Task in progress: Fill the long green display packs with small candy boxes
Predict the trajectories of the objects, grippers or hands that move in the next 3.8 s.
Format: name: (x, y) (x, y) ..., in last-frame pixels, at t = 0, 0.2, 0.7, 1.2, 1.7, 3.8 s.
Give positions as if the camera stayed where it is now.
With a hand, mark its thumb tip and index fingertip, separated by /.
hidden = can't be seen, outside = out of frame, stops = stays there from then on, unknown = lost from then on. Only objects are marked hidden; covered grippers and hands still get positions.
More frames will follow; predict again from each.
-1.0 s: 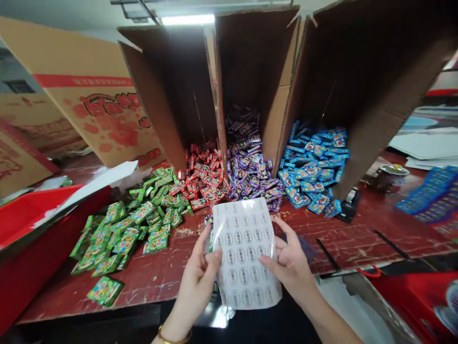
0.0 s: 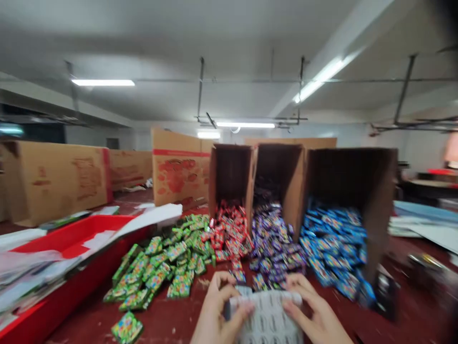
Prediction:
white sheet of oval stickers: (268, 320) (274, 331) (277, 321) (276, 320) (276, 320) outside
left hand: (253, 305)/(246, 310) (267, 312)/(262, 304) (268, 300)/(264, 310) (264, 297)/(262, 302) (262, 288)/(258, 298) (267, 307)/(264, 335)
right hand: (282, 306)/(286, 306) (286, 314)/(294, 317) (287, 298)/(292, 309) (295, 295)/(293, 301) (294, 287)/(294, 301) (312, 319)/(309, 329)

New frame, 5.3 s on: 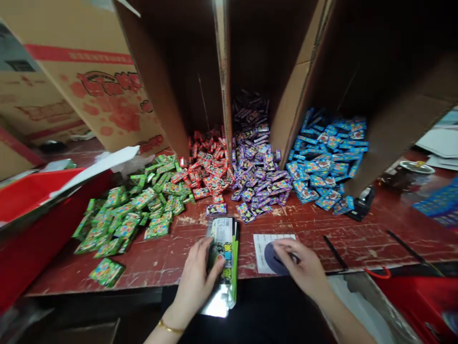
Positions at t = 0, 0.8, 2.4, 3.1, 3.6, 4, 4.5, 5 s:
long green display pack: (223, 263) (216, 264) outside (233, 310) (232, 297) (230, 313) (226, 340) (218, 333)
small blue candy box: hidden hidden hidden hidden hidden (327, 197) (244, 267) (233, 240)
left hand: (223, 260)/(217, 239) (214, 272)/(198, 246) (224, 316)/(224, 318) (233, 262)/(234, 253) (211, 266)/(212, 252) unknown
right hand: (275, 244)/(272, 241) (207, 235)/(214, 230) (278, 314)/(281, 263) outside/(238, 326) (293, 245)/(291, 224) (319, 188)/(319, 187) (230, 248)/(230, 246) (232, 256)/(241, 239)

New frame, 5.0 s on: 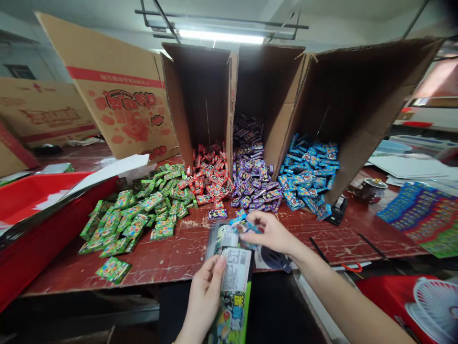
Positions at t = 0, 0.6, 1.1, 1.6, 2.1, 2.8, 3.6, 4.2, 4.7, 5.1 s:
long green display pack: (232, 298) (241, 309) (241, 301) (245, 306) (230, 299) (222, 292) (227, 303) (203, 295) (196, 284) (202, 298)
small blue candy box: (243, 226) (253, 247) (249, 236) (253, 247) hidden hidden hidden hidden hidden hidden
small purple candy box: hidden hidden hidden hidden hidden (267, 199) (229, 248) hidden hidden hidden
small red candy box: hidden hidden hidden hidden hidden hidden hidden hidden (224, 193) (200, 233)
left hand: (226, 261)/(232, 257) (234, 267)/(241, 265) (232, 261)/(241, 258) (236, 265)/(244, 261) (219, 268)/(223, 264) (213, 262)/(216, 260) (217, 266)/(225, 264) (191, 263)/(200, 262) (184, 264)/(192, 264) (189, 266)/(199, 266)
right hand: (243, 236)/(248, 226) (254, 246)/(249, 237) (253, 233)/(258, 230) (255, 246)/(250, 240) (234, 275)/(232, 266) (262, 196)/(265, 197) (223, 239)/(223, 237) (201, 245)/(206, 248) (221, 194)/(223, 195) (198, 221)/(196, 211)

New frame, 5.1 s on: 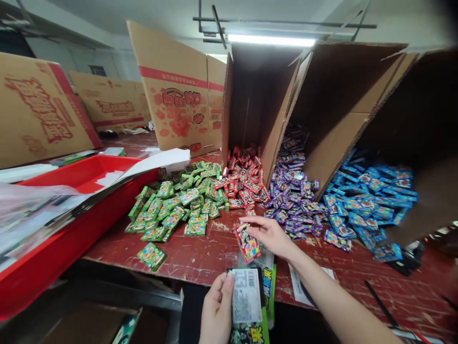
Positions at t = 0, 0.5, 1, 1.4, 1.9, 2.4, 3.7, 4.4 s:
long green display pack: (248, 320) (249, 325) (253, 325) (248, 324) (227, 320) (224, 322) outside outside
small red candy box: (248, 243) (252, 228) (254, 239) (243, 266) hidden hidden hidden hidden
small green candy box: (195, 229) (195, 229) (195, 229) (195, 229) (192, 230) (207, 245) (279, 256) (283, 305)
left hand: (234, 277)/(240, 278) (236, 278)/(242, 278) (239, 280)/(247, 282) (234, 278)/(242, 283) (218, 284)/(222, 285) (208, 286)/(212, 281) (276, 298)/(278, 293) (274, 328)/(273, 305)
right hand: (247, 229)/(242, 217) (244, 239)/(246, 231) (252, 241)/(250, 228) (246, 266)/(240, 261) (197, 240)/(196, 227) (210, 260)/(210, 240) (292, 258)/(283, 244) (300, 328)/(290, 310)

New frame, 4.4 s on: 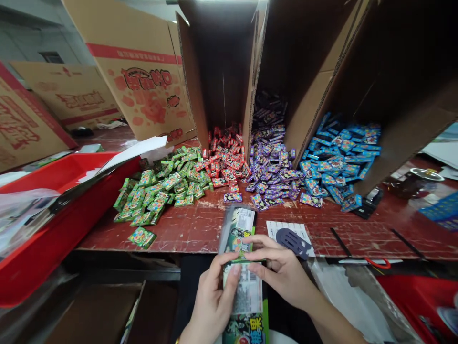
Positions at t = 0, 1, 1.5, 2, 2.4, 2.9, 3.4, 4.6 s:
long green display pack: (245, 311) (259, 301) (287, 277) (284, 277) (288, 291) (291, 301) (271, 256) (263, 301)
left hand: (236, 270)/(238, 255) (249, 258)/(248, 258) (296, 231)/(297, 234) (299, 236)/(296, 237) (306, 254)/(292, 241) (306, 263)/(292, 239) (257, 237)/(239, 217) (256, 260)/(246, 242)
right hand: (253, 266)/(247, 255) (260, 257)/(258, 256) (301, 219)/(304, 220) (304, 214)/(303, 203) (306, 236)/(310, 216) (300, 244)/(292, 229) (310, 271)/(314, 232) (273, 262)/(284, 236)

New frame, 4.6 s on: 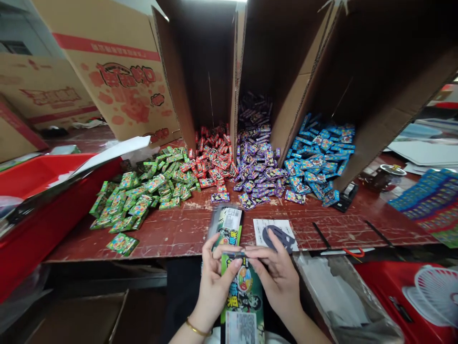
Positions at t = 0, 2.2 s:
long green display pack: (243, 301) (283, 223)
right hand: (254, 261)/(265, 234) (303, 245)/(297, 231)

